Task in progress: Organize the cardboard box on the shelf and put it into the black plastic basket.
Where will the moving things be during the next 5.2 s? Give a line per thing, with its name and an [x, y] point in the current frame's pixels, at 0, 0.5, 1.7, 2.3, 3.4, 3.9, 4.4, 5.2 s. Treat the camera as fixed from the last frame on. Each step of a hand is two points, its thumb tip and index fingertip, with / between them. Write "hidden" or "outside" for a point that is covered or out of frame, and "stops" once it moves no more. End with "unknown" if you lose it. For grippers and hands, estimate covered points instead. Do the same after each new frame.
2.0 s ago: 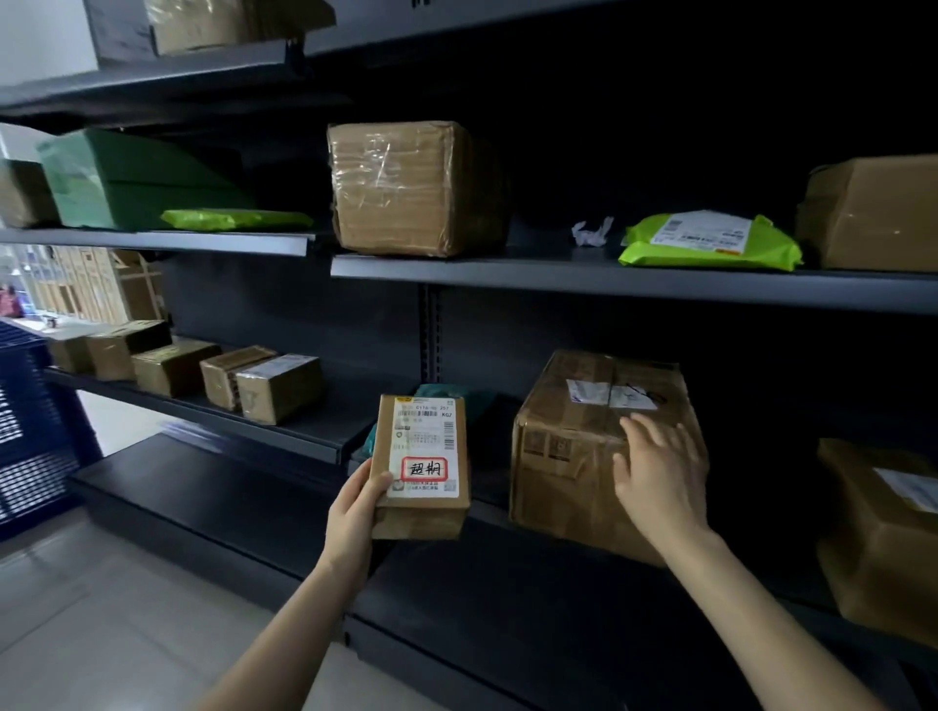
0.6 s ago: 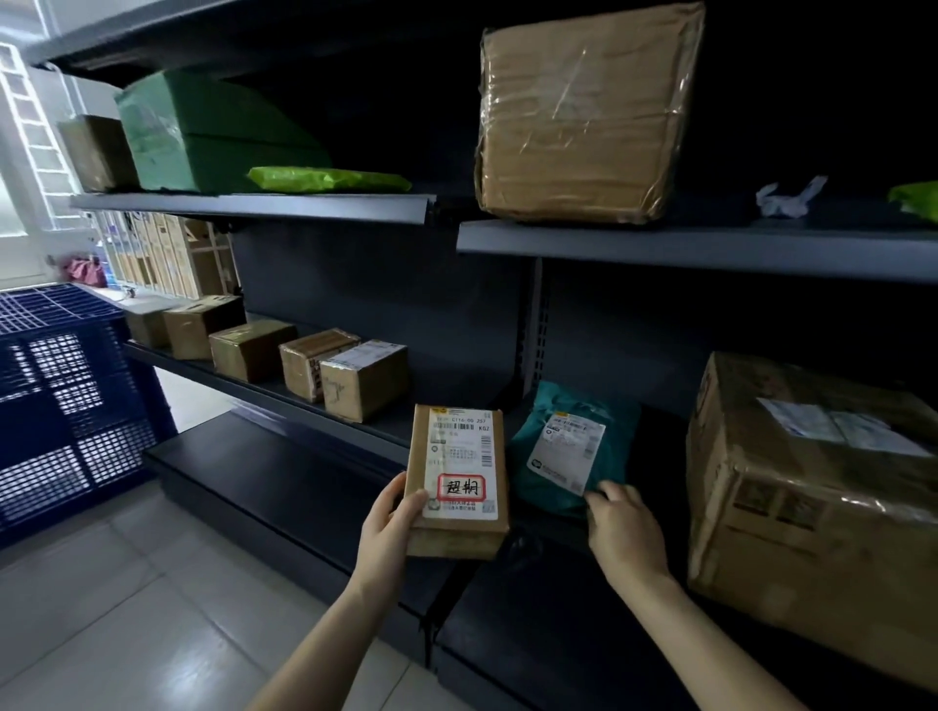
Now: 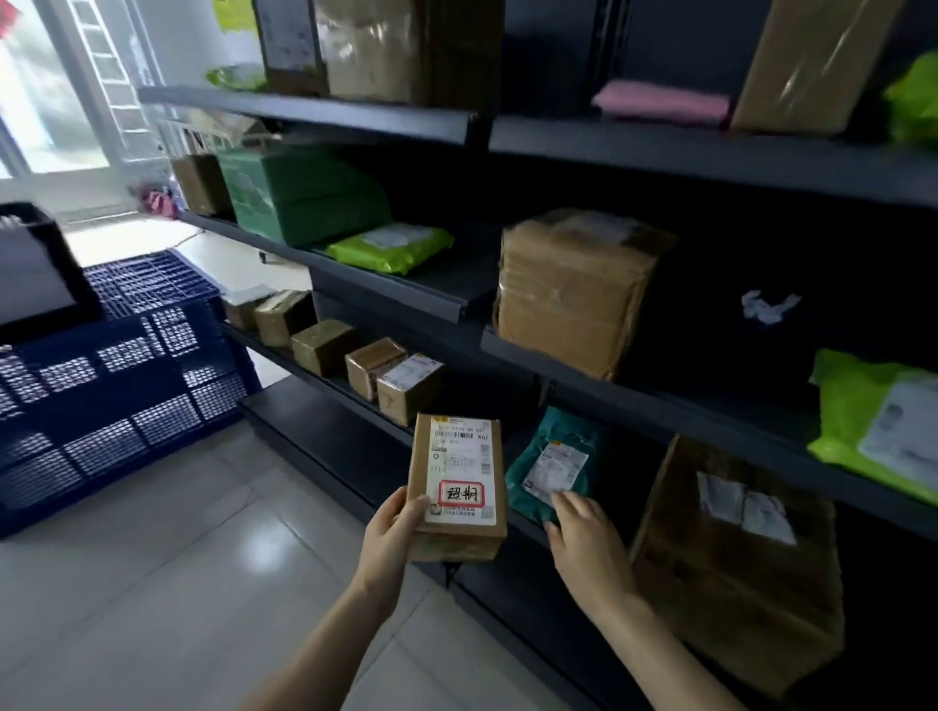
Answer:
cardboard box with red-stamped label and yellow corner: [457, 484] [345, 384] [61, 301] [254, 322] [316, 339] [292, 335] [309, 335] [305, 336]
left hand: [429, 501]/[438, 491] [274, 419]/[304, 403] [11, 294]/[42, 301] [227, 316]/[239, 327] [294, 340]/[306, 334] [273, 337]/[281, 332] [287, 336]/[298, 331] [284, 338]/[295, 333]
right hand: [545, 514]/[549, 477] [498, 439]/[505, 380] [182, 337]/[241, 313] [300, 348]/[337, 338] [387, 377]/[420, 372] [346, 354]/[381, 353] [346, 401]/[363, 376] [343, 384]/[380, 373]

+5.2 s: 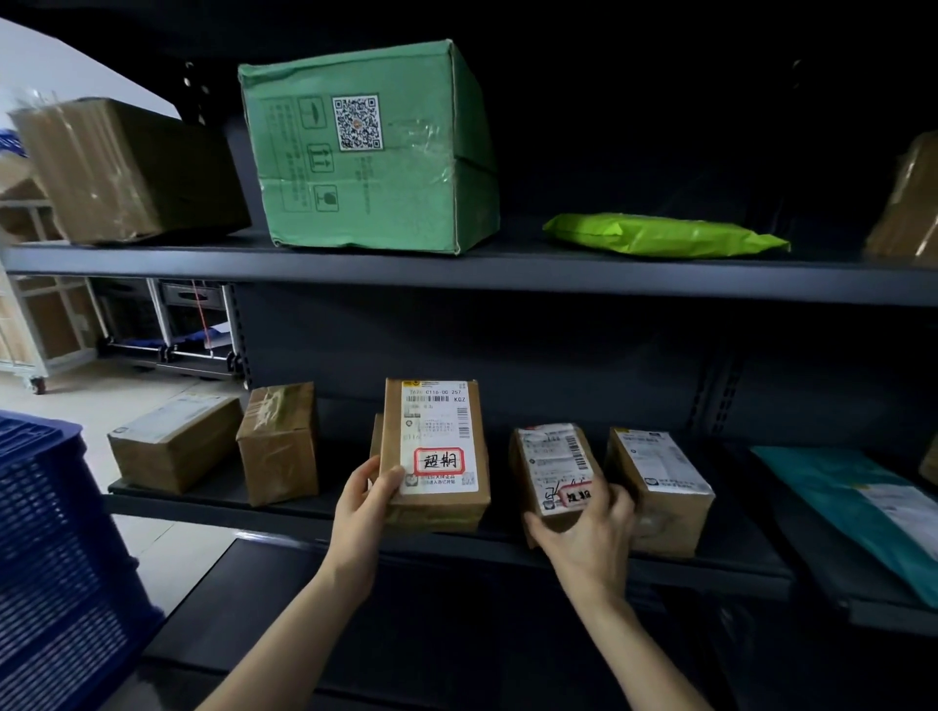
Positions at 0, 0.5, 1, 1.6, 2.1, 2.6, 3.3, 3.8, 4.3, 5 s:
cardboard box with red-stamped label and yellow corner: [434, 452] [426, 457] [444, 468] [450, 459] [454, 433] [418, 334] outside hidden hidden hidden
small cardboard box with red-stamped, scribbled label: [554, 476] [544, 497] [529, 511] [550, 483] [558, 461] [562, 368] outside hidden hidden hidden
left hand: [400, 468]/[396, 452] [391, 473]/[391, 458] [413, 499]/[400, 469] [418, 491]/[429, 469] [422, 474]/[428, 438] [377, 388]/[373, 344] outside unknown
right hand: [527, 521]/[594, 476] [563, 466]/[583, 473] [535, 523]/[556, 516] [554, 517]/[572, 467] [562, 523]/[597, 449] [584, 425]/[602, 347] [353, 4]/[372, 21] unknown

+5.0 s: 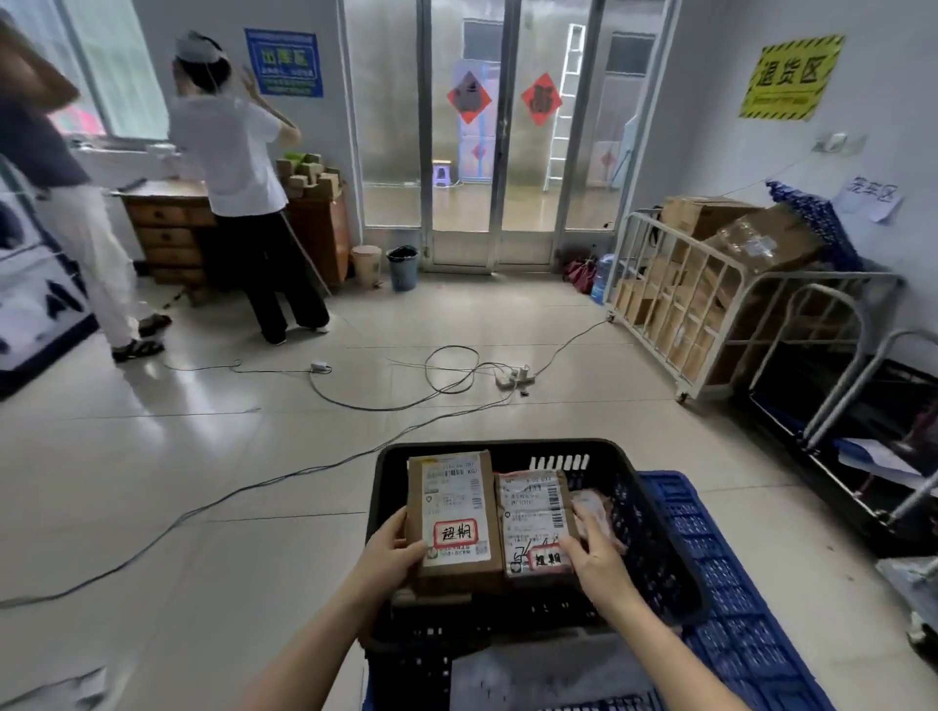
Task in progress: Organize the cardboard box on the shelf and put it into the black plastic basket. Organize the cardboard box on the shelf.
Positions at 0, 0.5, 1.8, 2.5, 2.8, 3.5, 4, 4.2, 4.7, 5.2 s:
cardboard box with red-stamped label and yellow corner: [453, 517] [428, 474] [422, 481] [418, 486] [418, 486] hidden hidden hidden hidden hidden
small cardboard box with red-stamped, scribbled label: [535, 525] [484, 467] [479, 467] [478, 473] [478, 473] hidden hidden hidden hidden hidden
left hand: [434, 545]/[428, 506] [413, 495]/[401, 475] [428, 493]/[403, 462] [511, 549]/[497, 494] [607, 645]/[601, 575] outside outside outside outside outside
right hand: [559, 536]/[559, 501] [499, 470]/[502, 458] [495, 468]/[509, 455] [571, 557]/[596, 515] [682, 677]/[719, 633] outside outside outside outside outside

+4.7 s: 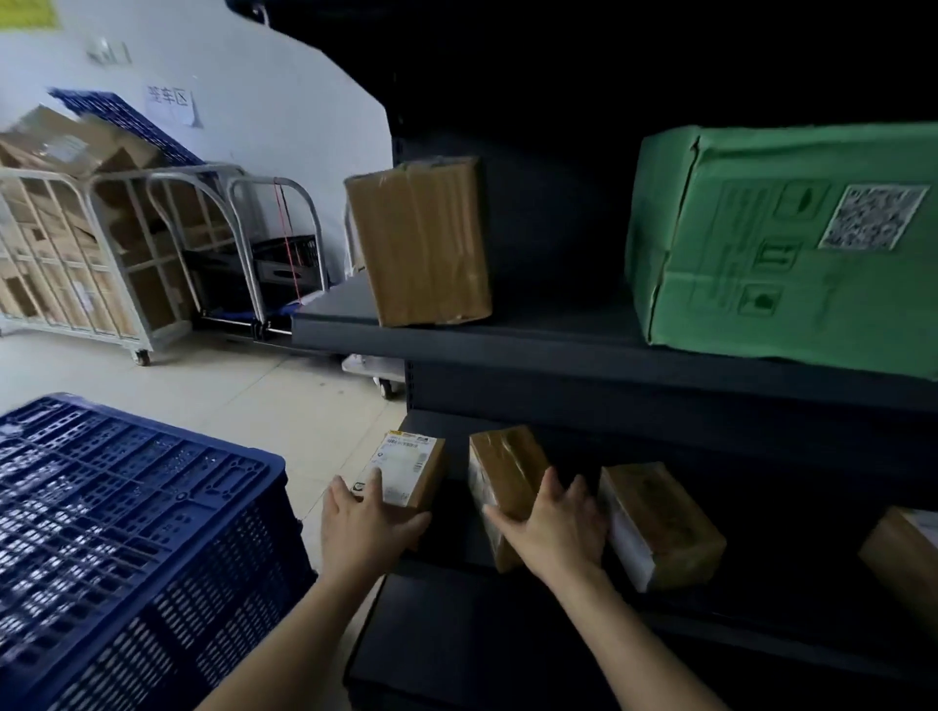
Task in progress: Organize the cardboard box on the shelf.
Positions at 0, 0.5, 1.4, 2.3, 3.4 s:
small cardboard box with white label: [402, 476] [408, 484] [431, 495] stops
small taped cardboard box with handwritten label: [509, 484] [523, 478] [527, 503] [521, 499] [534, 486]
small brown cardboard box with taped-over label: [660, 525] [660, 525] [648, 521] [640, 528] [657, 525]
left hand: [427, 506]/[369, 462] [432, 530]/[399, 497] [543, 518]/[520, 469] [587, 551]/[573, 494] [592, 566]/[569, 483]
right hand: [487, 506]/[555, 464] [542, 510]/[562, 500] [625, 516]/[654, 483] [685, 527]/[668, 542] [693, 573]/[727, 516]

